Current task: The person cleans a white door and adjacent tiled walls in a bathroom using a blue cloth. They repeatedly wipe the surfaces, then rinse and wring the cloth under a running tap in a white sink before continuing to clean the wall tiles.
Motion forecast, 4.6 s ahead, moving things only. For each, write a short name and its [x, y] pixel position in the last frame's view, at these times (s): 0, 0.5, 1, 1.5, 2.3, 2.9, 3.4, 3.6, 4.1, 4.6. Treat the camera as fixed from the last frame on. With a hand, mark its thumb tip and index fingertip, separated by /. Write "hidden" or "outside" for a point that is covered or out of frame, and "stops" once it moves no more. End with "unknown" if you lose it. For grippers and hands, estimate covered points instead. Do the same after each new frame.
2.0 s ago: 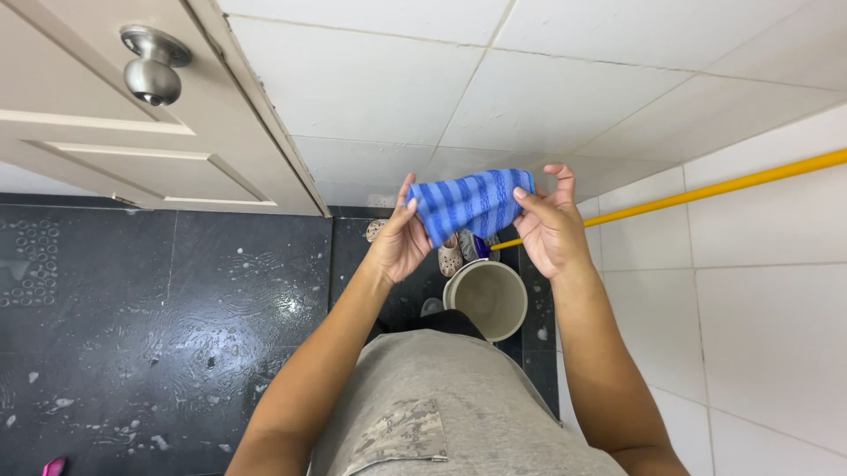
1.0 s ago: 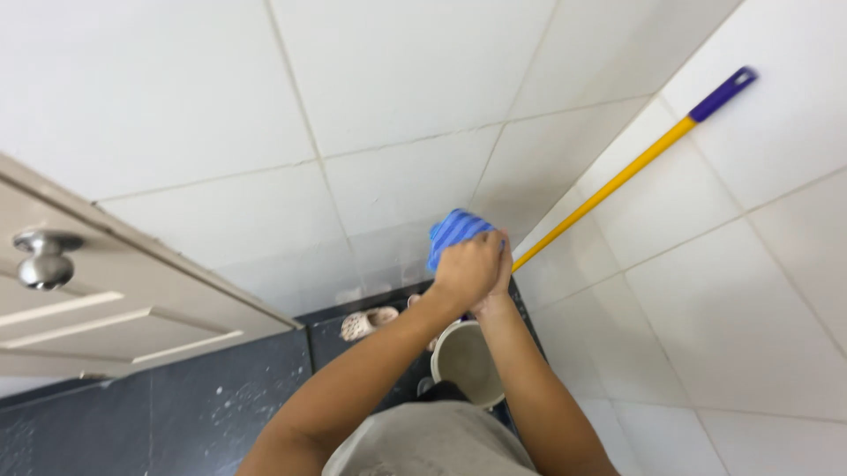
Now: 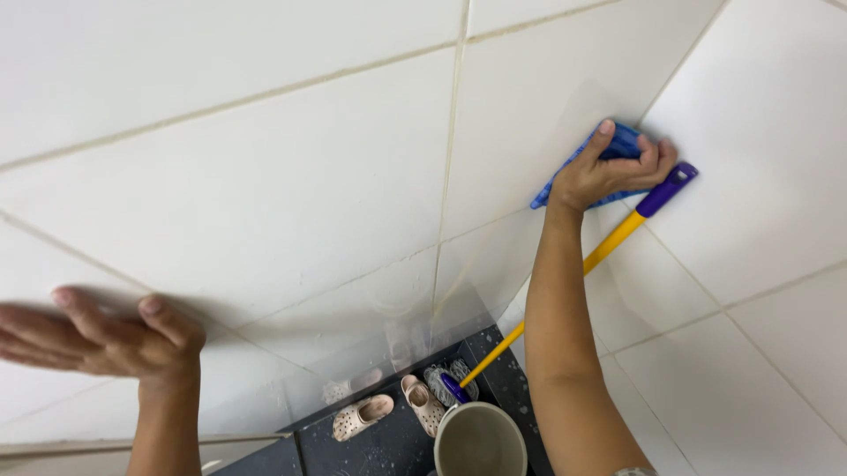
blue striped cloth: [598, 161] [589, 152] [500, 155] [278, 159] [395, 218] [391, 194] outside outside outside outside
left hand: [144, 310]/[58, 296] [156, 304]/[78, 286] [157, 296]/[78, 281] [136, 303]/[50, 289] [133, 320]/[53, 301] [134, 313]/[49, 298] [19, 397]/outside outside outside outside
right hand: [608, 128]/[639, 134] [596, 158]/[606, 140] [492, 172]/[526, 132] [223, 198]/[251, 114] [371, 232]/[409, 193] [368, 198]/[429, 173] outside outside outside outside

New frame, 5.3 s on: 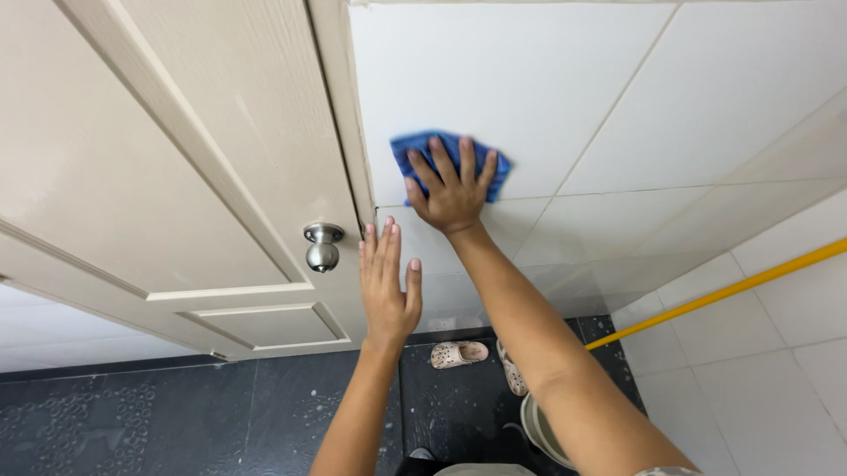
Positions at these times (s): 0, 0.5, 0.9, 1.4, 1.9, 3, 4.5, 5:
blue striped cloth: [450, 164] [478, 74] [571, 120] [716, 110] outside [603, 244] [733, 198] [649, 253]
left hand: [412, 262]/[394, 229] [396, 270]/[378, 237] [455, 244]/[440, 210] [516, 163]/[498, 128] [595, 162]/[585, 132] [594, 152]/[590, 123] [580, 163]/[578, 138] [588, 162]/[583, 136]
right hand: [418, 176]/[427, 142] [445, 74]/[483, 30] [520, 131]/[543, 90] [677, 122]/[723, 82] [825, 129]/outside [638, 237]/[619, 220] [725, 197]/[747, 198] [685, 254]/[659, 240]

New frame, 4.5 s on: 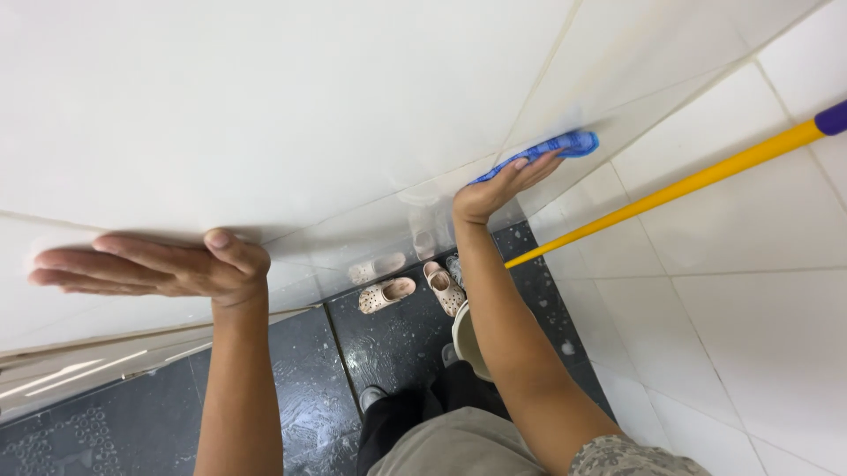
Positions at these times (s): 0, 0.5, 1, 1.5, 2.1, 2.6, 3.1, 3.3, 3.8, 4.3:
blue striped cloth: [540, 152] [483, 216] [462, 179] [419, 242] [385, 223] [267, 324] [172, 443] outside outside outside
left hand: [203, 232]/[101, 241] [198, 238]/[92, 247] [212, 230]/[111, 233] [212, 236]/[107, 229] [65, 317]/outside [91, 318]/[33, 297] outside/[168, 425] outside outside outside
right hand: [522, 159]/[564, 141] [521, 213]/[496, 192] [451, 189]/[501, 170] [451, 234]/[431, 227] [379, 239]/[426, 216] [290, 304]/[269, 313] [158, 408]/[153, 434] outside outside outside

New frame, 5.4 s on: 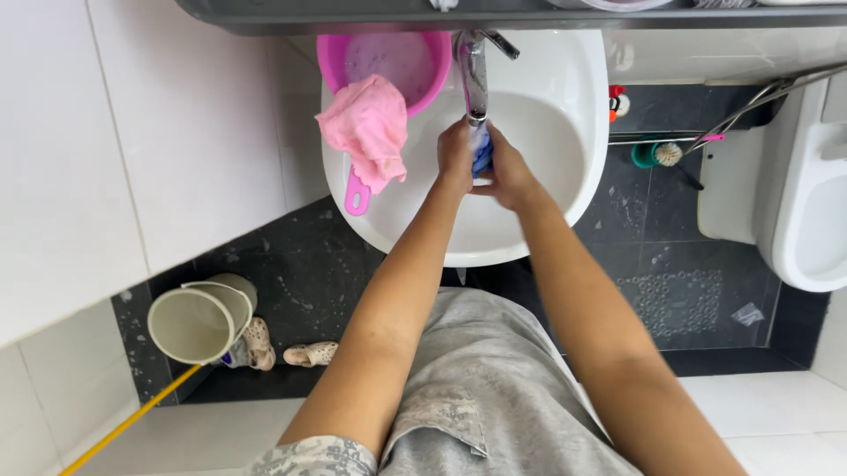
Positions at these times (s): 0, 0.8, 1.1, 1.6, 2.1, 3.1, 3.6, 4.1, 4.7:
blue striped cloth: [482, 149] [460, 138] [484, 143] [450, 127] [475, 138] [477, 144] [447, 126] [472, 138] [451, 123]
left hand: [473, 114]/[481, 121] [441, 100]/[469, 111] [473, 112]/[472, 119] [426, 113]/[447, 120] [460, 100]/[472, 109] [463, 108]/[470, 117] [434, 114]/[441, 110] [459, 96]/[473, 108] [446, 106]/[445, 98]
right hand: [489, 124]/[470, 137] [475, 118]/[478, 107] [493, 122]/[469, 129] [455, 95]/[447, 111] [501, 126]/[477, 136] [505, 121]/[493, 127] [448, 106]/[440, 118] [513, 124]/[488, 129] [445, 101]/[440, 107]

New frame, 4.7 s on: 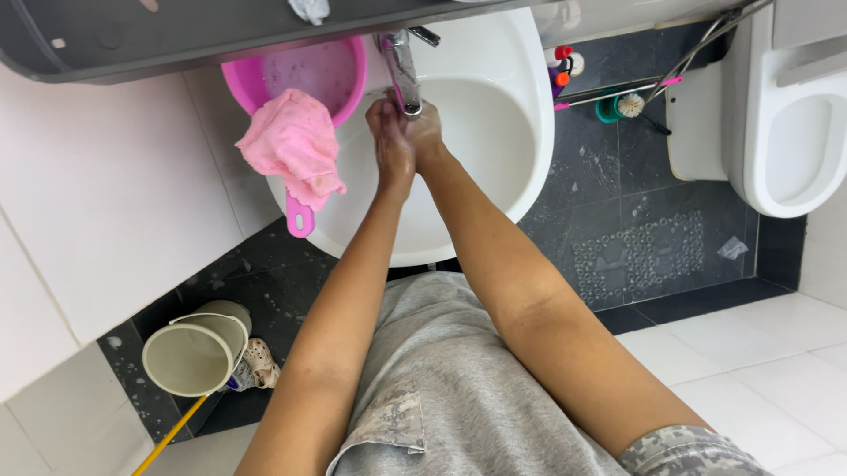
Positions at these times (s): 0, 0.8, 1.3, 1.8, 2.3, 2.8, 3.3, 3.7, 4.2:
blue striped cloth: [402, 122] [421, 133] [397, 124] [433, 131] [408, 131] [419, 134] [425, 134] [400, 135] [422, 133]
left hand: [392, 106]/[391, 97] [404, 97]/[413, 108] [375, 123]/[397, 119] [418, 91]/[434, 107] [403, 118]/[393, 101] [394, 99]/[422, 108] [413, 110]/[414, 112] [376, 101]/[415, 103] [403, 98]/[416, 111]
right hand: [392, 100]/[388, 106] [447, 113]/[428, 129] [407, 91]/[401, 99] [470, 104]/[443, 111] [411, 96]/[396, 104] [443, 114]/[436, 97] [427, 104]/[402, 117] [398, 113]/[401, 117] [427, 44]/[421, 37]

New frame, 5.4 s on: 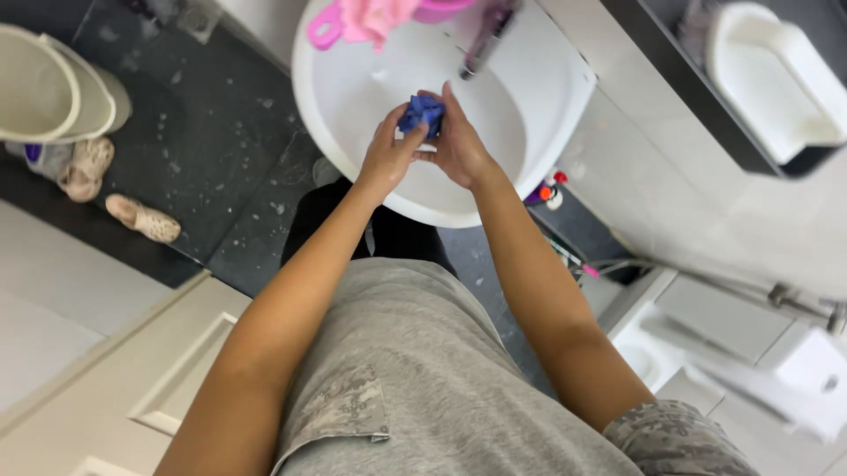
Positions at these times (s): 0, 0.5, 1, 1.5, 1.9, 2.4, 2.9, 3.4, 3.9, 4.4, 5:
blue striped cloth: [422, 115] [123, 173] outside outside hidden hidden hidden outside outside hidden hidden
left hand: [416, 123]/[405, 104] [85, 184]/[100, 170] outside outside outside outside outside outside outside outside outside
right hand: [442, 88]/[415, 99] [147, 156]/[148, 157] outside outside unknown

